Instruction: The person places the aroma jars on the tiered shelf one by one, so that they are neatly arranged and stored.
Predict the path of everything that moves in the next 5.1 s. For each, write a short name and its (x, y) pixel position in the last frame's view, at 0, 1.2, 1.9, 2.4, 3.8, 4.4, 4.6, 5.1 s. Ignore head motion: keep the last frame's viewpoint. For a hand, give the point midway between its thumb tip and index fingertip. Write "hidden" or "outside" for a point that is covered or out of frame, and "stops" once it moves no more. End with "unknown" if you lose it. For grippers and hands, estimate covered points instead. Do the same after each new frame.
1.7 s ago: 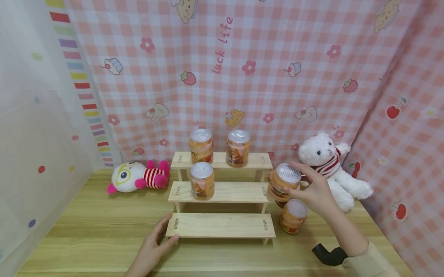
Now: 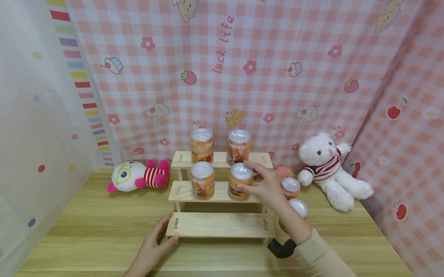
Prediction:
orange aroma jar with silver lid: (294, 215) (294, 215) (293, 216) (293, 216) (297, 215) (273, 218) (263, 219) (234, 219)
right hand: (239, 172) (283, 192) (293, 204) (292, 207) (293, 205) (270, 208) (260, 209) (232, 209)

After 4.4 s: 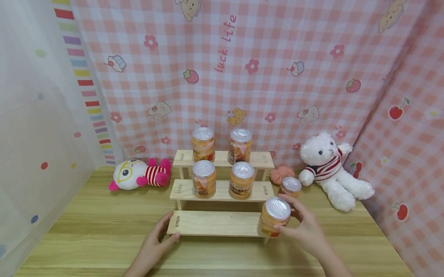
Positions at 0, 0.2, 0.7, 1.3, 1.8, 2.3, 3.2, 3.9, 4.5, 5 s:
orange aroma jar with silver lid: (274, 217) (263, 218) (235, 217) (210, 217) (205, 217) stops
right hand: (271, 207) (261, 208) (233, 208) (208, 208) (204, 207) (202, 207) (240, 210) (282, 192) (289, 185) (285, 184)

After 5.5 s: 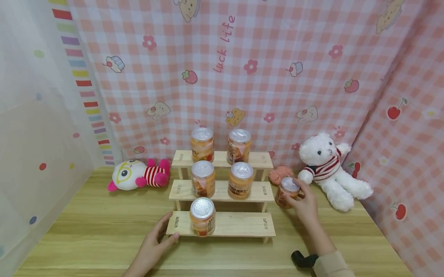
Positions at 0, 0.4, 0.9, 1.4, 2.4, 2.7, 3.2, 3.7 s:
orange aroma jar with silver lid: (287, 192) (288, 194) (292, 197) (289, 204) (252, 217) (245, 217) stops
right hand: (285, 184) (285, 186) (290, 190) (285, 196) (250, 210) (243, 212) (238, 210) (238, 210)

